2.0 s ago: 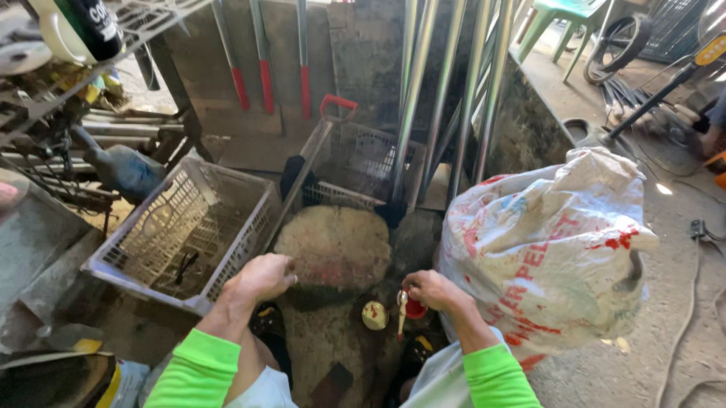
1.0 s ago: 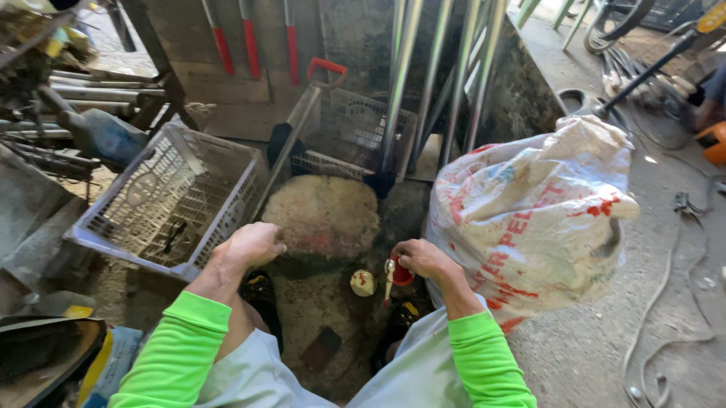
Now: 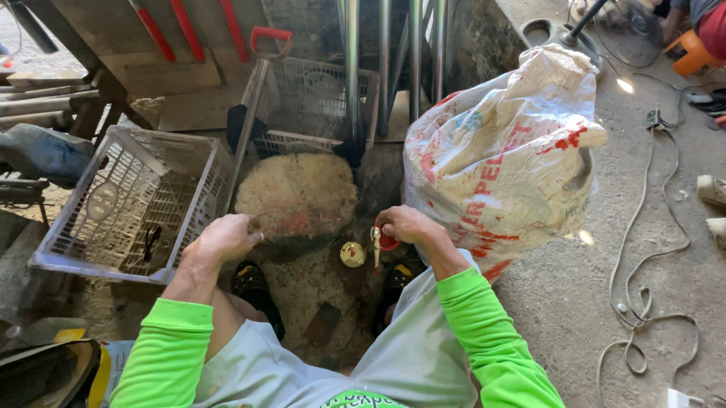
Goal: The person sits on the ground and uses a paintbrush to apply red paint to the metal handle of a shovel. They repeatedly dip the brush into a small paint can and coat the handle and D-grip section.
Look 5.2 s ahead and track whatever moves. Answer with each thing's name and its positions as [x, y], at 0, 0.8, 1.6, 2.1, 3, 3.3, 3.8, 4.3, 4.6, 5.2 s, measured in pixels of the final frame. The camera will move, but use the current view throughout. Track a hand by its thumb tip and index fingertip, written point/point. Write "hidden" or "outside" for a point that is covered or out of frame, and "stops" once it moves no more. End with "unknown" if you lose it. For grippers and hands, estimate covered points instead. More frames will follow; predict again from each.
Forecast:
left hand: [260, 237]/[262, 225] [259, 236]/[253, 226] [259, 236]/[256, 226] [263, 234]/[258, 225] [265, 236]/[260, 229] [264, 237]/[258, 229] [264, 239]/[259, 228] [264, 237]/[261, 229] [265, 235]/[264, 226] [267, 223]/[274, 222]

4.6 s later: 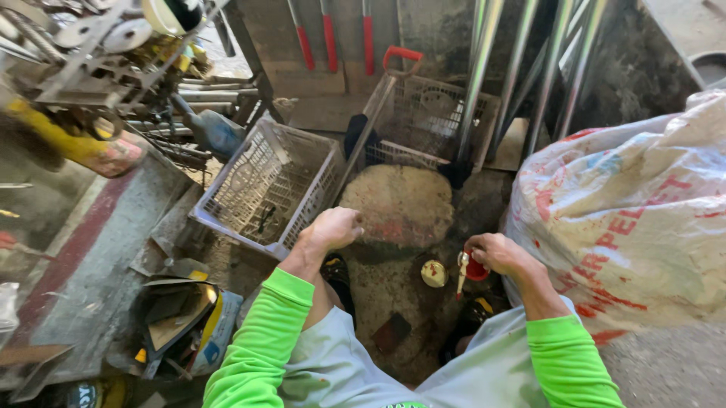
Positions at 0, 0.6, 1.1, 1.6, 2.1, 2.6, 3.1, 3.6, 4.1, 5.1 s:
paintbrush with pale yellow handle: [462, 272] [462, 272] [462, 272] [462, 272] [462, 272] [462, 272] [462, 272] [462, 272] [462, 272] [466, 298]
left hand: [359, 232]/[359, 224] [363, 222]/[369, 222] [365, 224]/[367, 224] [368, 225]/[366, 220] [372, 232]/[364, 227] [368, 245]/[362, 238] [369, 244]/[363, 237] [365, 245]/[358, 239] [325, 211]/[318, 199] [343, 205]/[327, 205]
right hand: [477, 255]/[469, 249] [466, 256]/[459, 255] [470, 257]/[461, 252] [469, 255]/[463, 252] [469, 258]/[461, 254] [470, 257]/[460, 251] [470, 255]/[461, 251] [470, 257]/[461, 253] [481, 261]/[478, 260] [461, 314]/[455, 315]

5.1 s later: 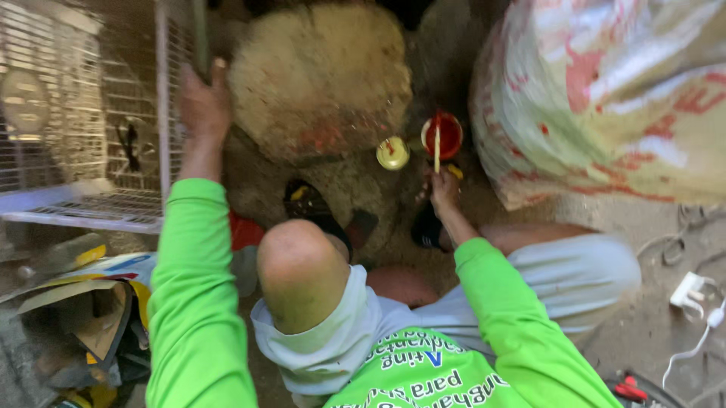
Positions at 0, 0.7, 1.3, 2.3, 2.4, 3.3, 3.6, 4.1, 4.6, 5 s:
metal shovel with red D-grip: [201, 57] [174, 378] [320, 317] outside outside [305, 247] [290, 247] [297, 231] [333, 217] [331, 208]
paintbrush with pale yellow handle: [437, 150] [473, 95] [483, 99] [483, 87] [471, 81] [445, 62] outside [536, 43] [464, 132] [465, 132]
left hand: [225, 62]/[194, 62] [213, 132]/[191, 116] [278, 215]/[271, 208] [284, 182]/[262, 177] [274, 148]/[239, 146] [307, 179]/[309, 179] [311, 180]/[312, 180] [318, 182]/[316, 174] [320, 180]/[321, 171] [321, 183]/[322, 174]
right hand: [432, 169]/[425, 170] [478, 152]/[469, 137] [548, 184]/[545, 157] [630, 167]/[595, 146] [613, 159]/[578, 145] [559, 115]/[517, 99] [674, 47]/[645, 19] [630, 113]/[603, 101] [478, 136]/[471, 134] [475, 133]/[470, 133]

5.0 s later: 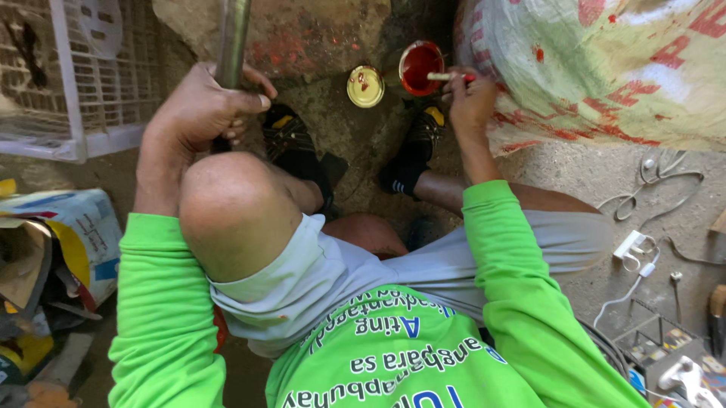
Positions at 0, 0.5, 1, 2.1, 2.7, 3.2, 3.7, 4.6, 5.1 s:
metal shovel with red D-grip: [229, 75] [227, 73] [226, 71] [220, 69] [225, 72] [222, 66] [220, 57] [218, 47] [216, 50]
paintbrush with pale yellow handle: [442, 77] [435, 80] [433, 77] [436, 90] [438, 114] [437, 114] [436, 110] [436, 66] [442, 58]
left hand: [266, 105]/[268, 95] [266, 104]/[268, 92] [265, 105]/[266, 95] [256, 106]/[260, 94] [257, 108]/[262, 94] [256, 99]/[260, 87] [256, 96]/[260, 86] [255, 89]/[259, 77] [253, 87]/[257, 77]
right hand: [452, 72]/[447, 72] [447, 74]/[442, 74] [445, 72]/[440, 72] [442, 96]/[438, 85] [442, 127]/[443, 112] [443, 123]/[440, 110] [444, 119]/[439, 106] [446, 55]/[437, 60] [451, 52]/[442, 53]

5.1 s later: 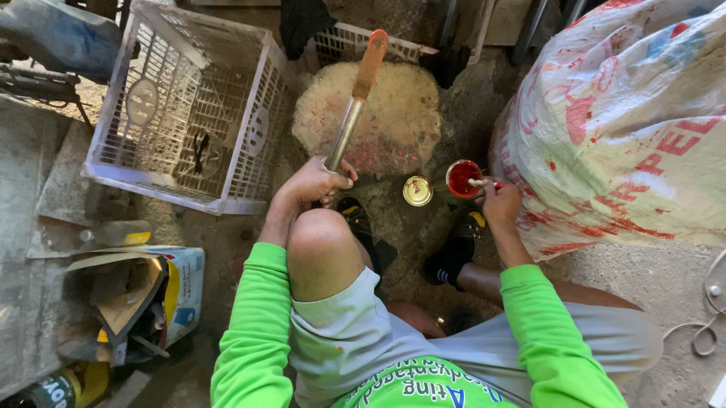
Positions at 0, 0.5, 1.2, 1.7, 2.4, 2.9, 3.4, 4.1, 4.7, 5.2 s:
metal shovel with red D-grip: [332, 162] [332, 163] [335, 144] [334, 178] [333, 171] [328, 169] [326, 169] [328, 163] [330, 166] [321, 169]
paintbrush with pale yellow handle: [479, 182] [475, 187] [471, 166] [479, 204] [473, 224] [496, 203] [490, 208] [494, 206] [501, 208] [493, 204]
right hand: [486, 179]/[479, 180] [482, 182]/[476, 182] [480, 171]/[476, 171] [490, 202]/[484, 197] [476, 224]/[473, 217] [514, 196]/[505, 198] [509, 203]/[506, 200] [518, 213]/[507, 207] [522, 202]/[510, 208] [521, 206]/[514, 204]

